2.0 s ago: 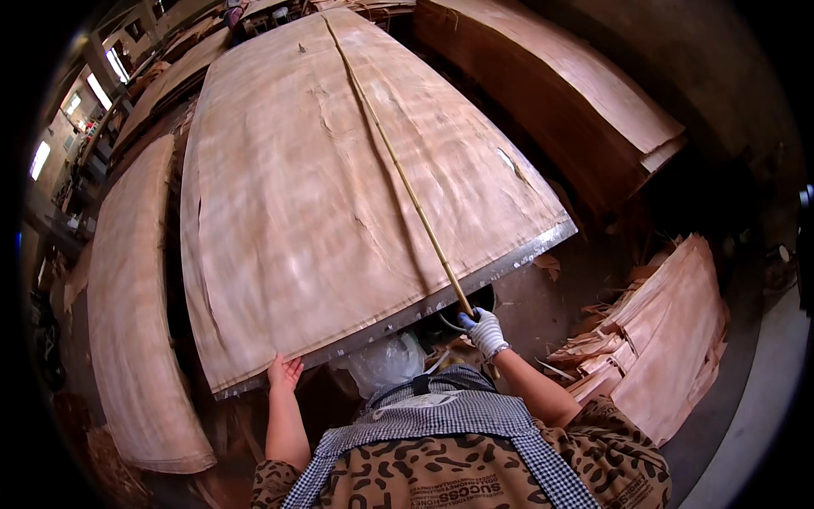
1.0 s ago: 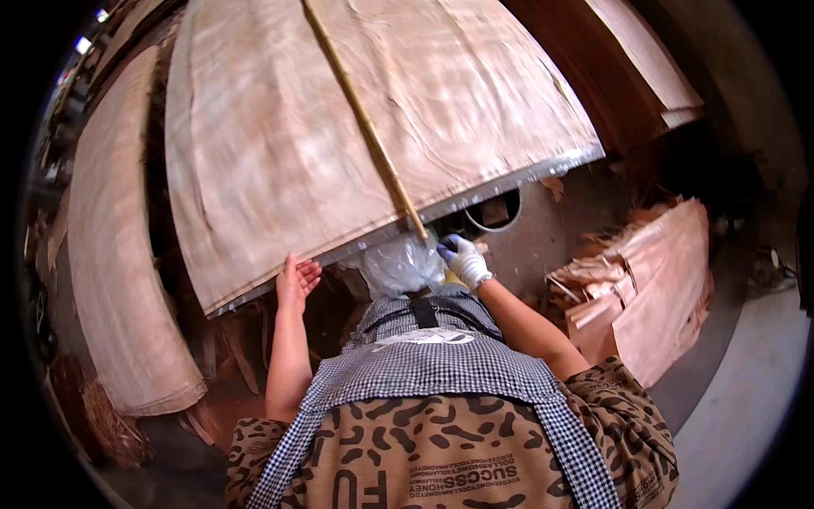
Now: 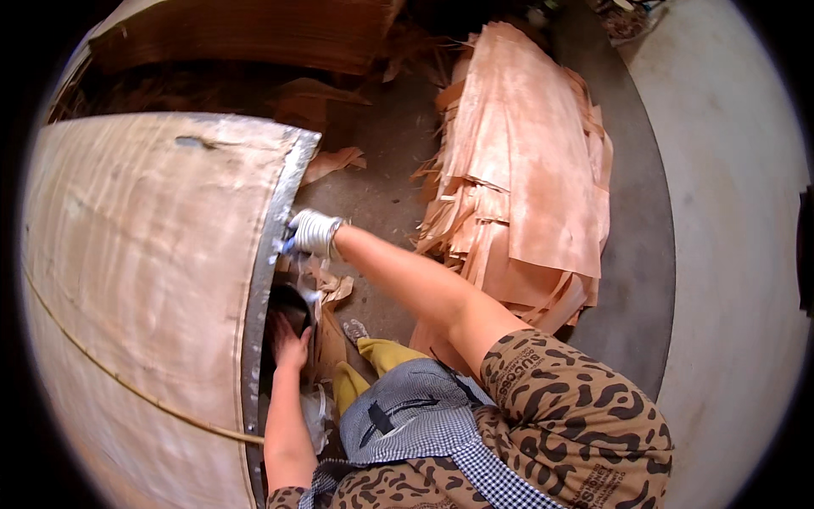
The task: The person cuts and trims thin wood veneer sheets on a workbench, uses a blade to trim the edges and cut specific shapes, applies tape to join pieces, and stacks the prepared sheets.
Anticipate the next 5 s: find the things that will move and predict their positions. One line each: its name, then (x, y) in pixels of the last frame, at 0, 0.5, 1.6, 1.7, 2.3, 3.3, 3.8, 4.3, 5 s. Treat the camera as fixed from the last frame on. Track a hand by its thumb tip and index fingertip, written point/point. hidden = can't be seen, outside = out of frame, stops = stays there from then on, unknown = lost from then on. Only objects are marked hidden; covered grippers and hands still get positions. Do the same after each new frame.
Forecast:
black utility knife: (287, 239) (287, 293) (472, 401) (501, 391) (550, 403) hidden hidden outside outside
torn orange veneer sheet: hidden hidden (572, 321) (572, 321) (578, 301) outside outside outside outside
white tape strip: hidden (282, 330) (470, 378) (478, 381) (534, 390) hidden hidden hidden outside
left hand: (307, 330)/(278, 313) (282, 349)/(266, 339) (452, 385)/(449, 384) (446, 387)/(446, 380) (568, 308)/(559, 309) outside outside outside outside
right hand: (278, 250)/(287, 250) (291, 306)/(295, 297) (495, 362)/(492, 361) (530, 360)/(527, 360) (546, 384)/(546, 385) (494, 390)/(491, 386) (320, 478)/(315, 473) outside outside

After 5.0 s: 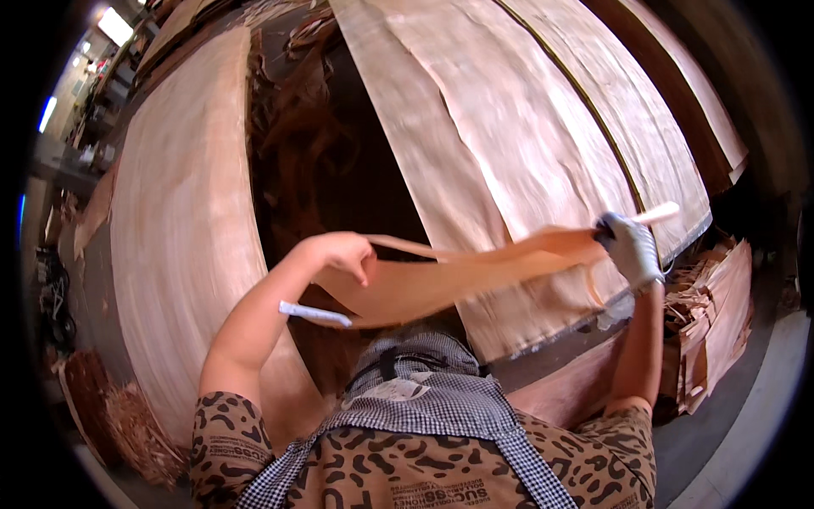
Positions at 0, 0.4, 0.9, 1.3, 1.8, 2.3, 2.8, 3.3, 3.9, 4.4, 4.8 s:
black utility knife: (602, 232) (548, 209) (496, 172) (460, 134) (465, 187) (441, 104) (511, 211) (557, 182) (578, 74) (398, 67) (391, 142)
torn orange veneer sheet: (464, 274) (431, 200) (461, 160) (445, 150) (454, 167) (454, 167) (454, 167) (468, 147) (497, 102) (503, 99) (523, 143)
white tape strip: (314, 313) (273, 167) (375, 135) (367, 139) (361, 135) (368, 140) (360, 127) (346, 127) (359, 108) (384, 58) (390, 110)
left hand: (363, 288)/(365, 275) (346, 103)/(347, 107) (453, 98)/(473, 93) (426, 91)/(436, 78) (436, 109)/(439, 75) (436, 113)/(442, 77) (435, 105)/(447, 80) (426, 113)/(435, 110) (434, 110)/(437, 109) (445, 110)/(444, 112) (475, 77)/(495, 74)
right hand: (598, 233)/(604, 227) (544, 215)/(548, 212) (496, 172)/(503, 167) (459, 140)/(463, 136) (476, 195)/(479, 196) (452, 110)/(457, 111) (513, 210)/(519, 203) (552, 182)/(561, 177) (564, 75)/(568, 76) (380, 56)/(378, 67) (371, 129)/(375, 132)

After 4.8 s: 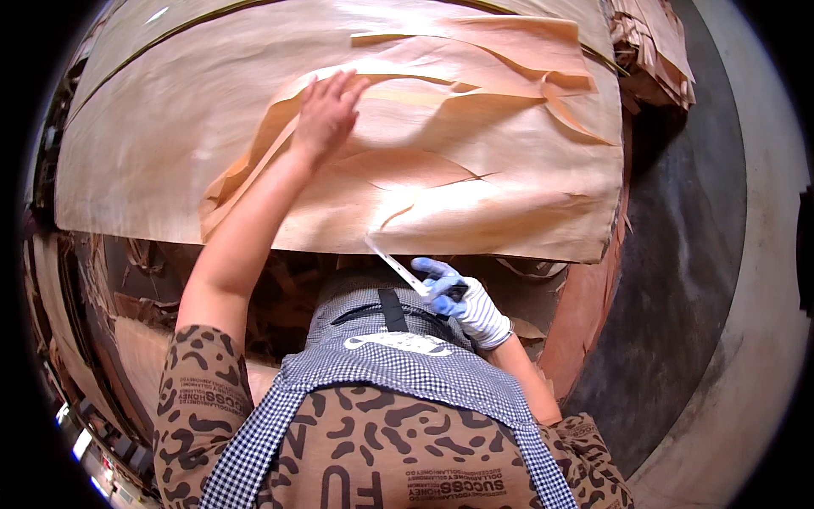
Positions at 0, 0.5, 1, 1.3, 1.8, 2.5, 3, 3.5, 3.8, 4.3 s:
black utility knife: (455, 291) (534, 277) (486, 178) (486, 197) (478, 195) (407, 150) (462, 186) (492, 306) hidden hidden
torn orange veneer sheet: (413, 83) (421, 99) (421, 99) (421, 99) (421, 99) (421, 99) (421, 99) (429, 86) (418, 77) (401, 64)
white tape strip: (398, 267) (490, 285) (464, 201) (470, 192) (465, 173) (385, 152) hidden hidden hidden hidden
left hand: (351, 110)/(369, 86) (428, 206)/(428, 165) (453, 191)/(464, 156) (461, 199)/(471, 169) (428, 184)/(435, 167) (357, 178)/(359, 154) (421, 197)/(434, 175) (460, 74)/(450, 28) (488, 93)/(470, 48) (522, 112)/(497, 76)
right hand: (433, 308)/(428, 300) (528, 265)/(523, 259) (467, 179)/(470, 183) (472, 200)/(480, 204) (466, 197)/(467, 196) (392, 156)/(395, 163) (442, 187)/(454, 179) (483, 311)/(491, 313) (509, 363)/(517, 354) (622, 343)/(624, 344)

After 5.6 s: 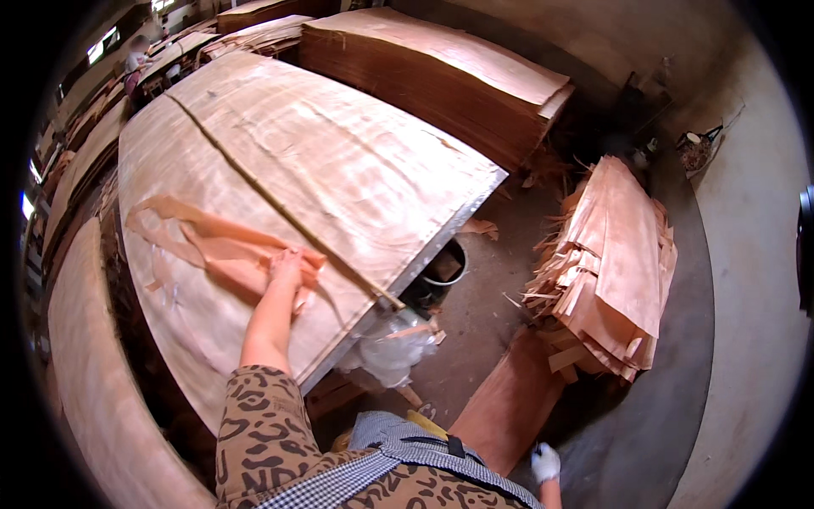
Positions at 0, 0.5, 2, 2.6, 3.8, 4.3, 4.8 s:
black utility knife: hidden (522, 324) (536, 283) (553, 217) (452, 139) (366, 67) (399, 112)
torn orange veneer sheet: (235, 248) (247, 266) (220, 272) (391, 114) (409, 161) (385, 145) (391, 159)
left hand: (296, 276)/(298, 250) (308, 331)/(281, 329) (249, 288)/(246, 293) (426, 116)/(421, 115) (456, 194)/(422, 177) (380, 143)/(372, 147) (464, 162)/(451, 161)
right hand: (534, 452)/(535, 452) (519, 325)/(521, 322) (534, 286)/(534, 284) (548, 214)/(544, 212) (439, 135)/(433, 139) (356, 59)/(347, 64) (392, 113)/(387, 119)

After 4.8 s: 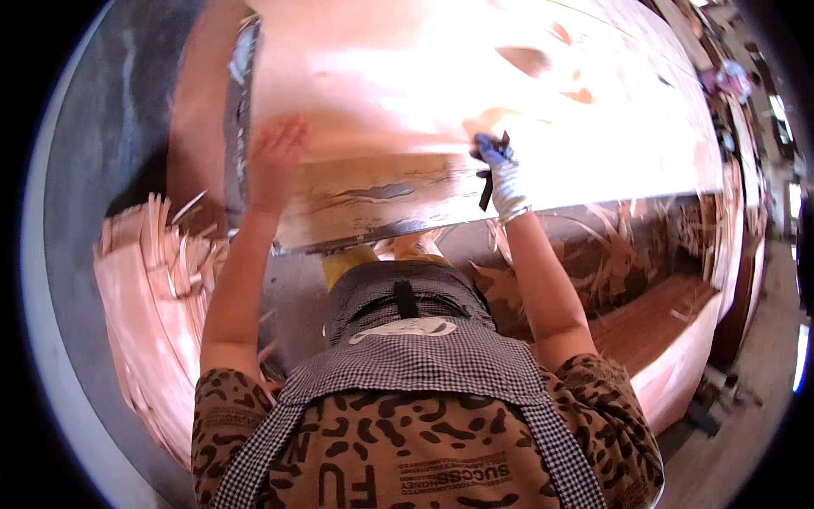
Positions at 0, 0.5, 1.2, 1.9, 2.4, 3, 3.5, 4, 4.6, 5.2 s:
black utility knife: (492, 172) (524, 206) (558, 193) (550, 198) (546, 204) (436, 176) (313, 155) (427, 154) (521, 209) (567, 150)
torn orange veneer sheet: (401, 89) (394, 127) (413, 143) (398, 153) (410, 154) (422, 135) (422, 135) (422, 135) (422, 135) (455, 130)
left hand: (296, 147)/(310, 124) (304, 213)/(307, 188) (304, 223)/(310, 196) (322, 238)/(322, 213) (338, 224)/(324, 199) (368, 192)/(355, 169) (306, 177)/(275, 165) (310, 173)/(282, 160) (403, 180)/(396, 150) (402, 185)/(392, 154)
right hand: (487, 143)/(484, 138) (522, 171)/(523, 169) (546, 187)/(547, 183) (541, 200)/(541, 194) (538, 203)/(539, 197) (434, 190)/(438, 187) (321, 160)/(323, 150) (425, 154)/(427, 147) (532, 217)/(536, 215) (564, 151)/(565, 149)

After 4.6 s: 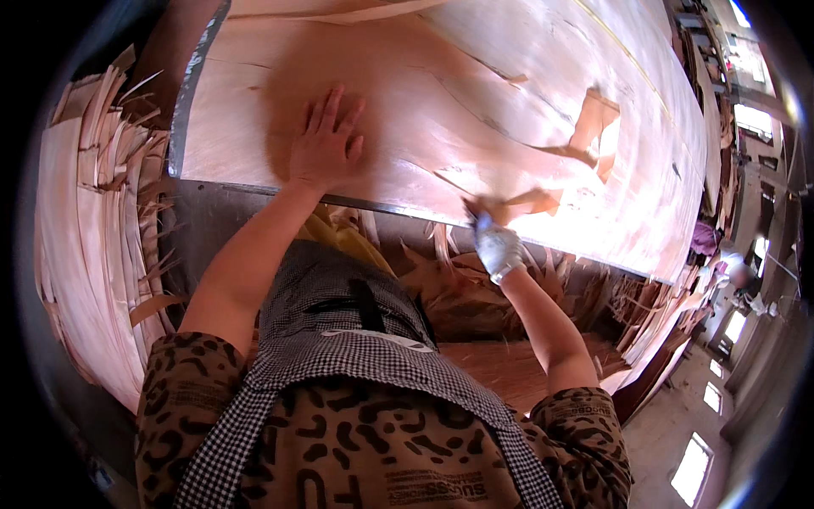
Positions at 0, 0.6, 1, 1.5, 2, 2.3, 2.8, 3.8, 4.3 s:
black utility knife: (473, 214) (552, 179) (366, 3) outside (501, 106) (432, 187) (218, 183) (176, 92) hidden
torn orange veneer sheet: (413, 108) (441, 102) (417, 69) (480, 50) (487, 69) outside hidden hidden hidden
left hand: (356, 136)/(362, 99) (352, 141)/(356, 103) (360, 145)/(363, 109) (348, 136)/(336, 94) (426, 31)/(436, 14) unknown
right hand: (482, 228)/(486, 226) (548, 179)/(550, 176) (432, 10)/(445, 10) outside (493, 113)/(513, 94) (425, 195)/(441, 178) (220, 185)/(217, 171) (174, 89)/(184, 87) outside

